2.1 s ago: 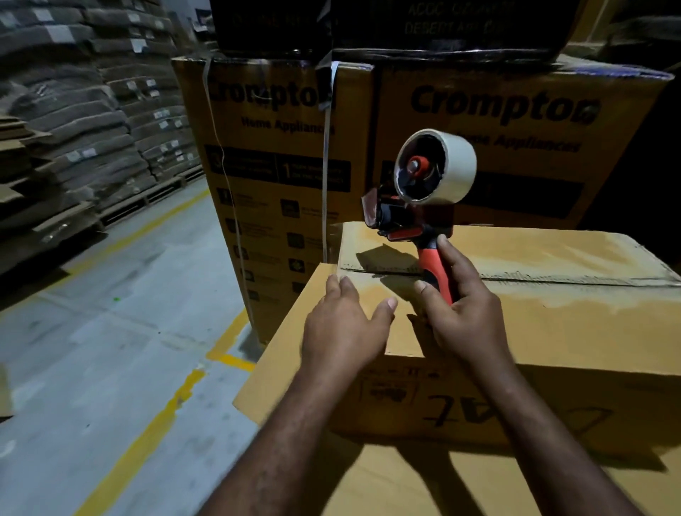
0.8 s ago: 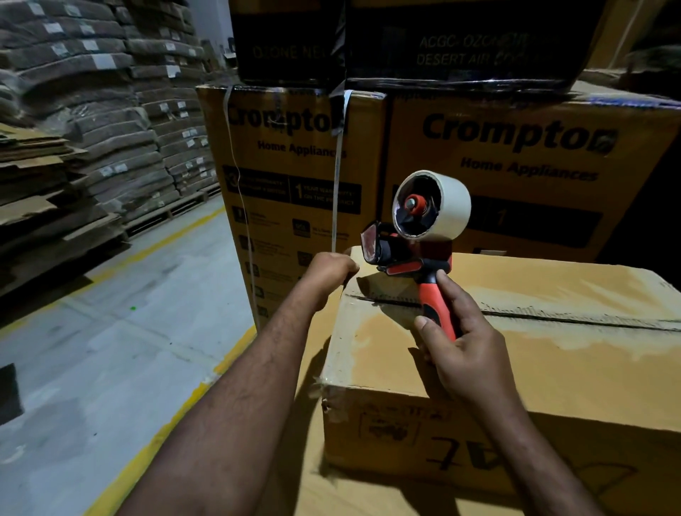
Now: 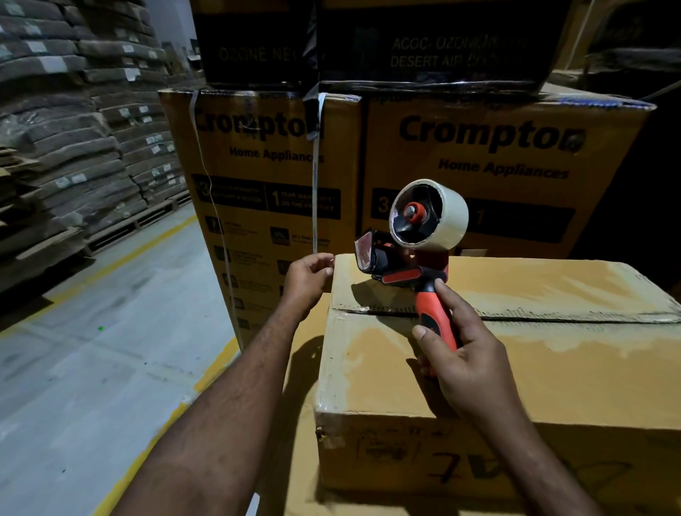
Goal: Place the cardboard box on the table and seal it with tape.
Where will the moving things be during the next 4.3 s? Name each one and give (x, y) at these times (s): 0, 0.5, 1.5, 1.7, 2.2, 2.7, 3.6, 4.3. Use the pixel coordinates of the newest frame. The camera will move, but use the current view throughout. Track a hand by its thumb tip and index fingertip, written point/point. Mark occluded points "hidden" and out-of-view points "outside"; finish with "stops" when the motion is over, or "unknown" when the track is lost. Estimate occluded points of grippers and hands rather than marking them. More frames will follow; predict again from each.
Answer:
red tape dispenser with tape roll: (417, 259) (407, 258) (426, 258) (417, 259) (413, 260) (462, 277) outside outside
left hand: (330, 271)/(337, 259) (357, 259)/(346, 270) (307, 341)/(339, 329) (304, 390)/(317, 346) (318, 407)/(310, 376) (285, 357)/(278, 323) outside outside
right hand: (418, 335)/(436, 282) (412, 334)/(433, 280) (423, 331)/(451, 282) (418, 327)/(444, 277) (414, 322)/(440, 275) (459, 342)/(487, 292) outside outside

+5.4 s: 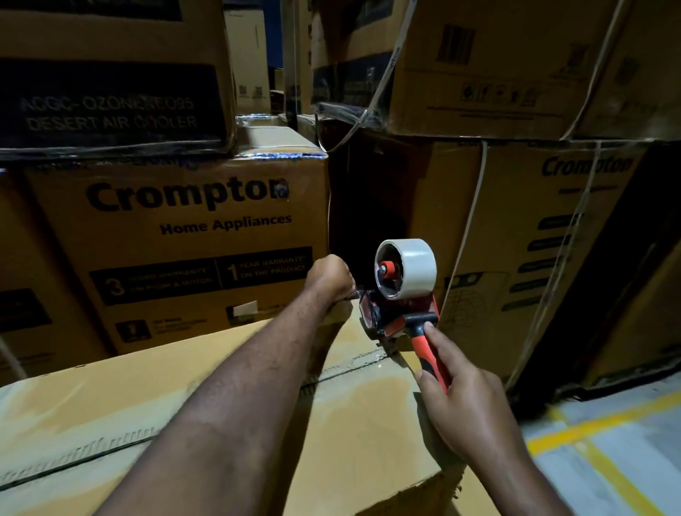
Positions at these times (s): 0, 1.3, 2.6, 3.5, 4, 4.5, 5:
red tape dispenser with tape roll: (402, 311) (419, 312) (492, 392) (547, 454) outside outside outside
left hand: (348, 285)/(350, 287) (371, 293)/(357, 311) (415, 335)/(405, 338) (437, 384)/(435, 384) (448, 386)/(438, 379) (460, 417)/(461, 397) (479, 430)/(465, 420)
right hand: (420, 366)/(431, 314) (439, 363)/(441, 311) (532, 490)/(530, 403) outside/(591, 458) outside outside outside

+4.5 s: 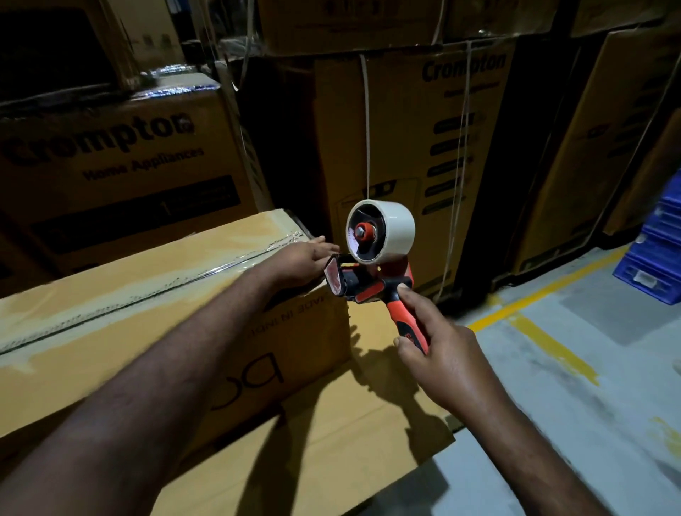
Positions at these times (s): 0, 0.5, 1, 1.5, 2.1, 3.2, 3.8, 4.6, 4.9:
red tape dispenser with tape roll: (375, 277) (389, 303) (379, 303) (372, 302) (374, 316) (369, 260) (341, 201) (304, 207) (312, 209)
left hand: (333, 258)/(340, 249) (343, 260)/(342, 262) (351, 286)/(355, 262) (345, 287)/(346, 262) (340, 286)/(340, 253) (321, 280)/(311, 273) (311, 267)/(294, 234) (287, 226)/(266, 220) (272, 221)/(270, 220)
right hand: (398, 334)/(402, 278) (408, 370)/(415, 311) (394, 364)/(402, 312) (382, 363)/(394, 312) (381, 373)/(392, 326) (367, 309)/(386, 269) (321, 255)/(353, 217) (287, 256)/(314, 224) (294, 256)/(320, 225)

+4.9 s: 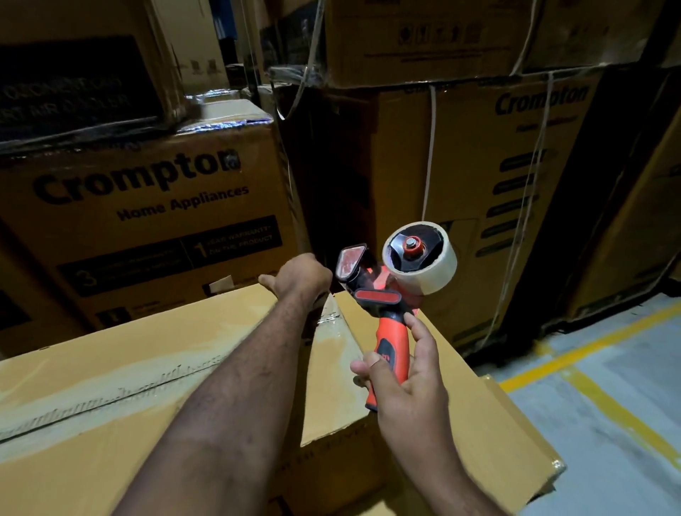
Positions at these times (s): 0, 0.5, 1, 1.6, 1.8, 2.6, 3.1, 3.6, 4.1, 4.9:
red tape dispenser with tape roll: (394, 289) (400, 294) (377, 307) (379, 338) (364, 348) (371, 361) stops
brown cardboard box with boAt logo: (181, 415) (181, 415) (181, 415) (126, 461) (119, 472) (118, 485) (121, 488) (139, 479) (169, 468) outside
left hand: (322, 276)/(319, 274) (346, 264)/(330, 278) (339, 305)/(340, 289) (321, 368)/(319, 307) (317, 370)/(315, 313) (302, 421)/(287, 360) (277, 486)/(238, 437) outside outside outside
right hand: (369, 355)/(404, 312) (376, 353)/(410, 311) (362, 365)/(392, 320) (376, 372)/(386, 347) (363, 379)/(372, 356) (335, 350)/(333, 339) (273, 377)/(258, 359) (282, 379)/(267, 362) (260, 465)/(288, 390) outside

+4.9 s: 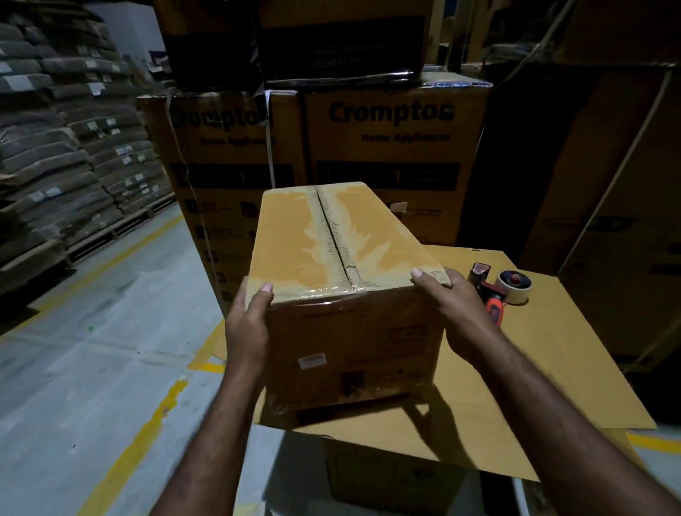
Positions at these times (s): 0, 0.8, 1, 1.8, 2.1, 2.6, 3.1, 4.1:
brown cardboard box with boAt logo: (343, 289) (514, 203) (679, 212) outside outside outside outside (668, 434)
left hand: (269, 279)/(264, 268) (374, 154)/(374, 138) (491, 142)/(480, 130) outside outside outside (630, 475)/(615, 448) outside/(641, 513)
right hand: (416, 272)/(421, 269) outside outside unknown

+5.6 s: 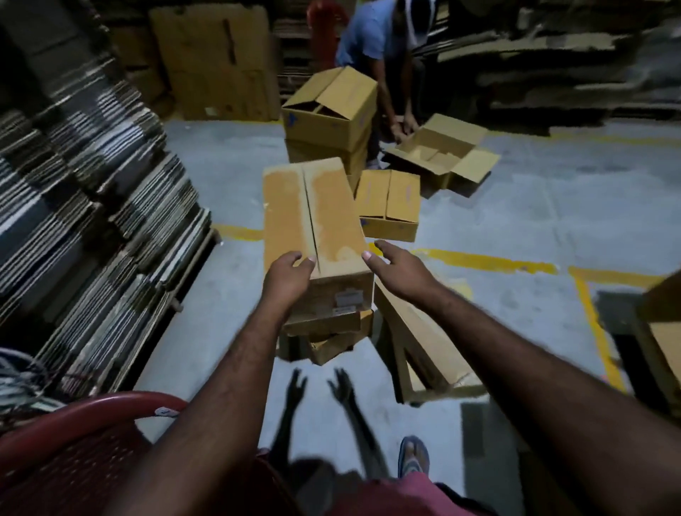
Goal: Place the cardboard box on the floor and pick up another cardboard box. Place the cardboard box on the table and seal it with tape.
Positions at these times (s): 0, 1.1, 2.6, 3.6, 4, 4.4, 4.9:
brown cardboard box with white labels: (316, 239) (310, 195) outside outside outside hidden hidden
left hand: (311, 254)/(299, 251) (276, 213)/(268, 213) outside unknown
right hand: (365, 251)/(377, 238) (347, 211)/(363, 212) unknown

